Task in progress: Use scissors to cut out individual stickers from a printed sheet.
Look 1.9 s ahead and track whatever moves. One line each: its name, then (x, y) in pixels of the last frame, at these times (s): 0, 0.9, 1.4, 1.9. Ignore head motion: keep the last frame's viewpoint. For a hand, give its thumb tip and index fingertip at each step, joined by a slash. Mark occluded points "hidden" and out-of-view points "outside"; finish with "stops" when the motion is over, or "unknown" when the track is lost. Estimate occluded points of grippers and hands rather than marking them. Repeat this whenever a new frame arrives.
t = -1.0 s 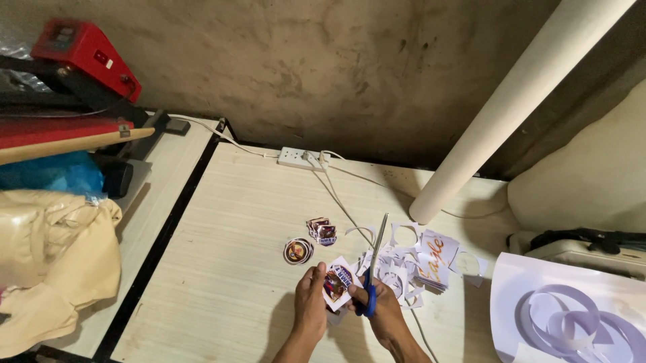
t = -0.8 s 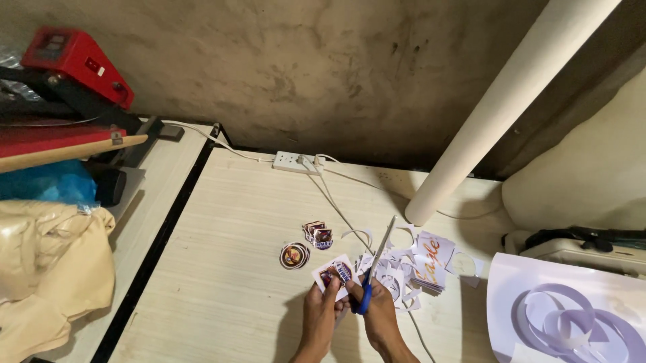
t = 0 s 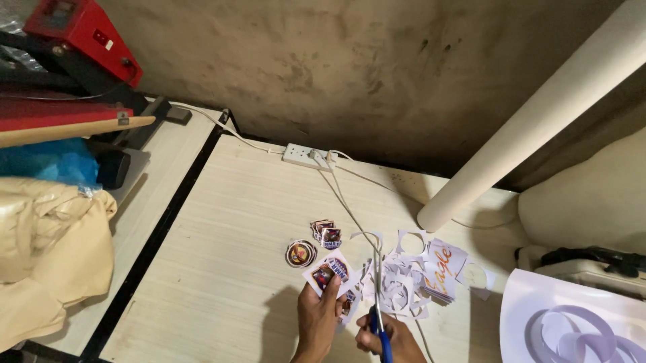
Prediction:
blue-handled scissors: (378, 306) (364, 316) (366, 321) (362, 325)
left hand: (337, 279)/(341, 283) (347, 271)/(351, 270) (350, 282)/(353, 285) (344, 282)/(349, 286)
right hand: (361, 336)/(361, 326) (349, 342)/(354, 345) (347, 349)/(351, 342) (344, 354)/(348, 347)

